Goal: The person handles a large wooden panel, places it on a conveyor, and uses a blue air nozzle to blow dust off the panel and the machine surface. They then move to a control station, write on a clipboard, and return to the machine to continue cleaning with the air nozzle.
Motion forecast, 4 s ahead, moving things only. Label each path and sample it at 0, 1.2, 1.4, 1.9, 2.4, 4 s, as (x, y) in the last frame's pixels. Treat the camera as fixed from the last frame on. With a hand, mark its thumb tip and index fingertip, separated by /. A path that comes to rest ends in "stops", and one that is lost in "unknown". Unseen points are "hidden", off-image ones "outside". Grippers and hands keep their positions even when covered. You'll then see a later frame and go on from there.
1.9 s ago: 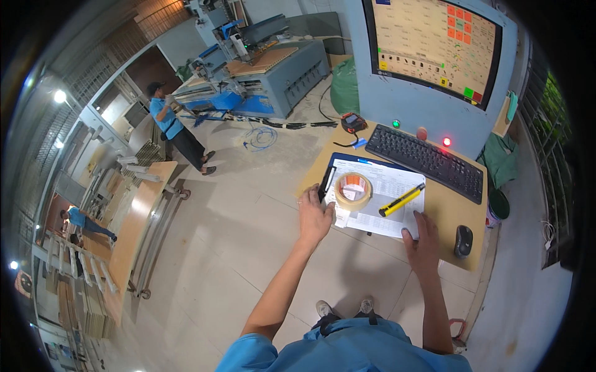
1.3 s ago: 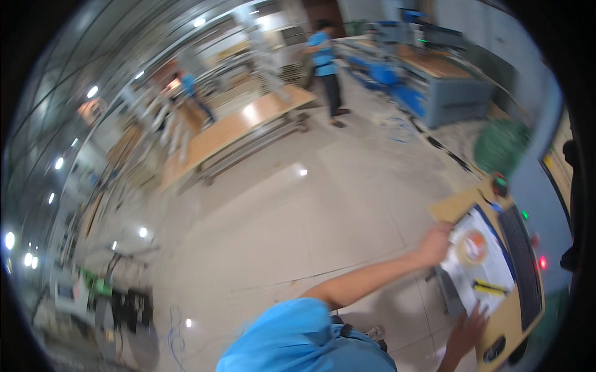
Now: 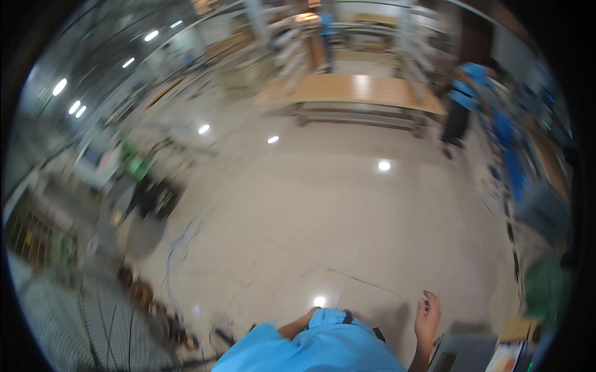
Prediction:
left hand: (322, 309)/(322, 310) (297, 305)/(295, 310) (278, 299)/(280, 303) (230, 268)/(234, 272) (204, 296)/(214, 297) (118, 286)/(121, 287)
right hand: (422, 302)/(426, 293) (398, 317)/(396, 317) (376, 289)/(375, 290) (305, 255)/(304, 257) (249, 215)/(251, 218) (99, 244)/(100, 243)

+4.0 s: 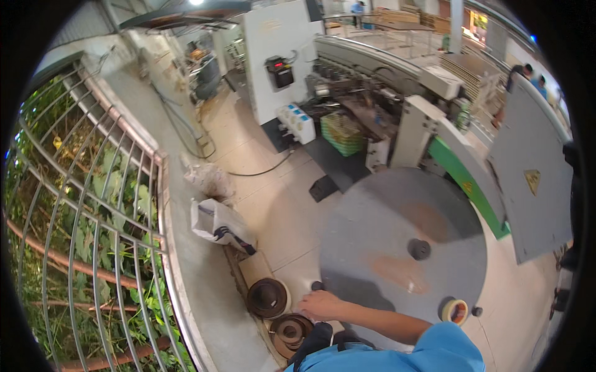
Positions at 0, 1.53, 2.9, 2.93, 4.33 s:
left hand: (284, 354)/(288, 355) (213, 193)/(217, 195) (200, 113)/(202, 115) (200, 110)/(203, 113) (215, 62)/(216, 65)
right hand: (308, 313)/(305, 307) (223, 128)/(225, 129) (212, 87)/(212, 88) (212, 86)/(213, 87) (216, 56)/(217, 56)

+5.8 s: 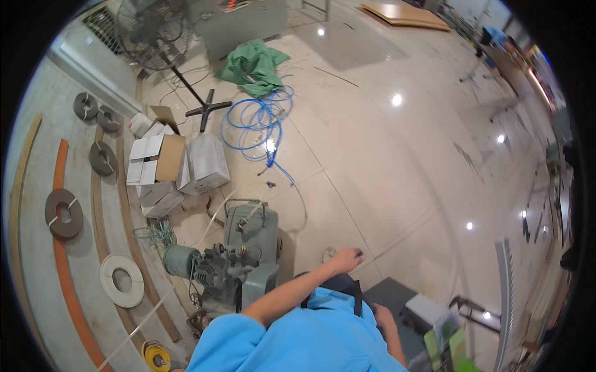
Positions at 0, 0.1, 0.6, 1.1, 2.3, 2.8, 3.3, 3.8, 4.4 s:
blue air blow gun: (270, 160) (270, 160) (270, 160) (270, 160) (350, 224) (330, 245) (291, 313) outside outside
left hand: (363, 257)/(358, 255) (347, 243)/(344, 244) (315, 178)/(317, 185) (340, 119)/(336, 118) (385, 198)/(383, 195) (346, 234)/(348, 228) (386, 245)/(386, 238) (347, 356)/(348, 352) outside
right hand: (370, 314)/(370, 308) (377, 279)/(378, 273) (305, 147)/(307, 145) (284, 152)/(279, 152) (340, 211)/(344, 206) (325, 232)/(329, 225) (288, 301)/(290, 294) outside outside

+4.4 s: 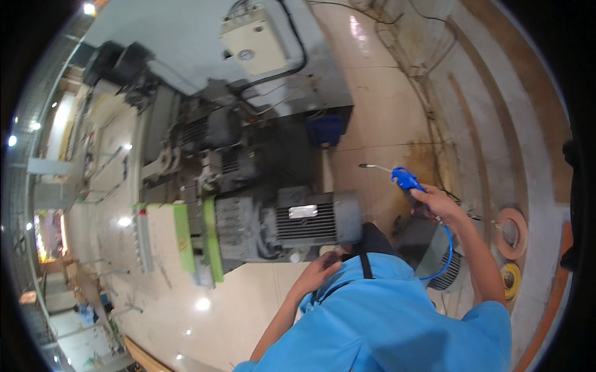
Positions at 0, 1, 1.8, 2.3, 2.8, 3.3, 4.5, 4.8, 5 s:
blue air blow gun: (409, 182) (452, 116) (364, 25) outside outside outside outside outside outside
left hand: (339, 266)/(339, 257) (402, 131)/(395, 131) (382, 69)/(375, 78) (389, 41)/(383, 48) unknown
right hand: (414, 185)/(411, 191) (450, 118)/(448, 124) (368, 34)/(370, 41) outside outside (351, 3)/(351, 3) outside outside outside

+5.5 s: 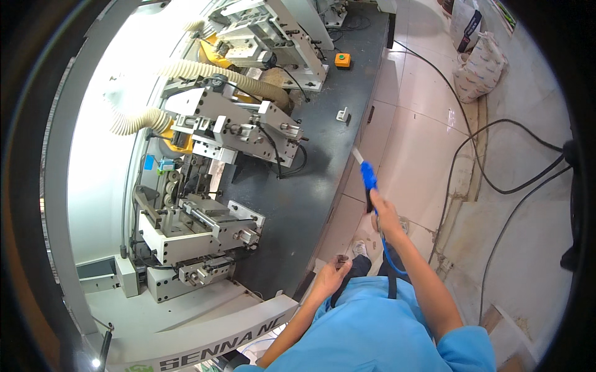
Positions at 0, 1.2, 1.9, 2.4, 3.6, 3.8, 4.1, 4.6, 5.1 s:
blue air blow gun: (370, 179) (304, 55) (288, 28) (347, 184) (288, 233) (297, 262) (342, 174) (336, 101) (312, 87)
left hand: (350, 261)/(344, 258) (379, 276)/(371, 275) (380, 281)/(372, 279) (377, 285)/(369, 282) (326, 308)/(324, 304) (335, 301)/(332, 297) (352, 278)/(346, 275) (401, 246)/(393, 247) (381, 201)/(374, 206)
right hand: (371, 190)/(365, 211) (311, 66)/(319, 94) (291, 41)/(304, 69) (350, 190)/(368, 193) (291, 240)/(315, 233) (305, 264)/(323, 253) (345, 184)/(362, 193) (342, 110)/(357, 112) (316, 94)/(337, 103)

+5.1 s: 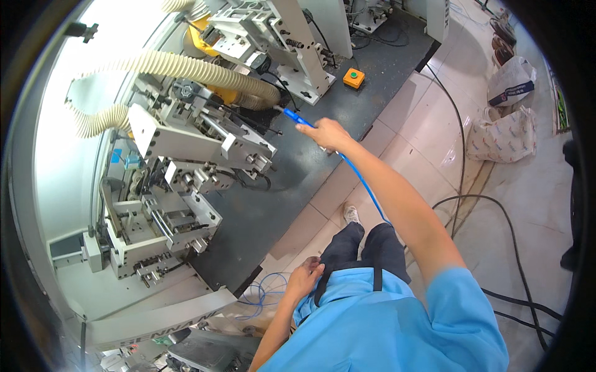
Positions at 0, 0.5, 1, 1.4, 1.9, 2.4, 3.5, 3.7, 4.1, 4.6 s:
blue air blow gun: (297, 119) (301, 125) (270, 124) (262, 125) (321, 157) (295, 241) (444, 131) (448, 115) (483, 68) (456, 18)
left hand: (323, 266)/(317, 261) (335, 249)/(329, 244) (328, 251)/(321, 247) (325, 253)/(319, 248) (349, 268)/(341, 263) (361, 301)/(354, 297) (382, 258)/(375, 253) (417, 237)/(407, 235) (430, 195)/(419, 194) (427, 130)/(417, 133)
right hand: (298, 131)/(320, 144) (300, 135)/(323, 144) (274, 133)/(294, 141) (272, 133)/(286, 149) (322, 173)/(341, 180) (301, 257)/(317, 245) (439, 146)/(435, 168) (458, 118)/(457, 142) (486, 71)/(477, 84) (456, 19)/(456, 33)

